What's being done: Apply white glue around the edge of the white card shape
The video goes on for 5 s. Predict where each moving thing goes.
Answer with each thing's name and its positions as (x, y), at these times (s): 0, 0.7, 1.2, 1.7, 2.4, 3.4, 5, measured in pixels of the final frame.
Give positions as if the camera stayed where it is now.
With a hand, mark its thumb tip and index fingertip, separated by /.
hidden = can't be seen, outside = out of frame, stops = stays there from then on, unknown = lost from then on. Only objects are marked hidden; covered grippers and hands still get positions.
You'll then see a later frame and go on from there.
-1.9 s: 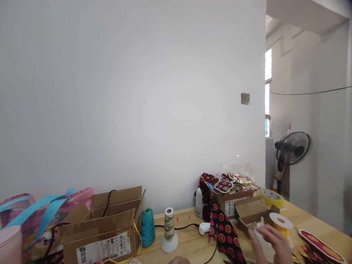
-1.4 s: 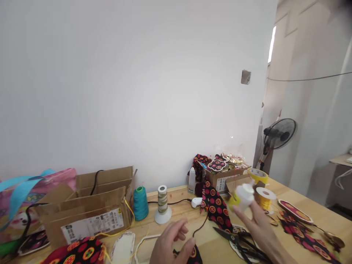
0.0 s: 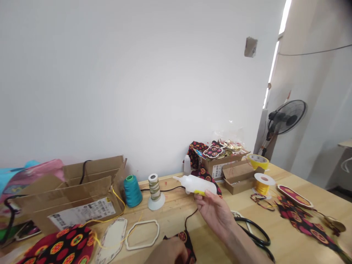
white glue bottle with yellow label: (197, 186) (202, 195) (208, 189) (210, 190) (210, 195) (202, 195) (205, 194)
small black patterned fabric piece: (183, 246) (150, 224) (156, 228) stops
white scalloped card shape: hidden (176, 253) (181, 246) (185, 239) (189, 242) stops
left hand: (186, 260)/outside (143, 210)/(143, 212) unknown
right hand: (206, 190)/(206, 183) (206, 184)/(202, 183) (209, 182)/(205, 181) (201, 192)/(200, 188) (191, 200)/(198, 192) (182, 201)/(189, 195) (186, 198)/(192, 191)

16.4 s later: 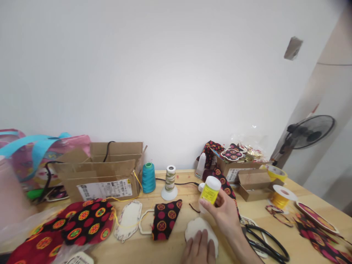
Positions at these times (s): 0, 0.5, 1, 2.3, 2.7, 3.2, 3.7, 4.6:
white glue bottle with yellow label: (209, 194) (212, 193) (212, 192) (208, 196) (208, 196) (205, 196) (203, 196) (216, 190)
right hand: (200, 199)/(204, 188) (203, 197)/(206, 188) (205, 196)/(207, 187) (200, 203)/(203, 191) (200, 202)/(202, 190) (197, 203)/(200, 193) (196, 204)/(199, 194) (208, 194)/(210, 186)

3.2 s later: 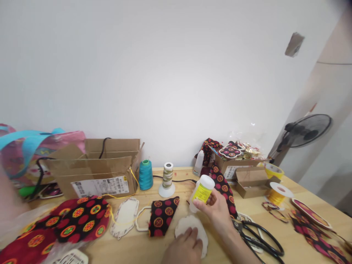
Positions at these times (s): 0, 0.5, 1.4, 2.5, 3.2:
white glue bottle with yellow label: (202, 194) (201, 194) (213, 187) (215, 193) (216, 194)
right hand: (194, 200)/(198, 190) (193, 201)/(197, 191) (205, 191)/(207, 183) (207, 200)/(209, 190) (208, 201)/(209, 190)

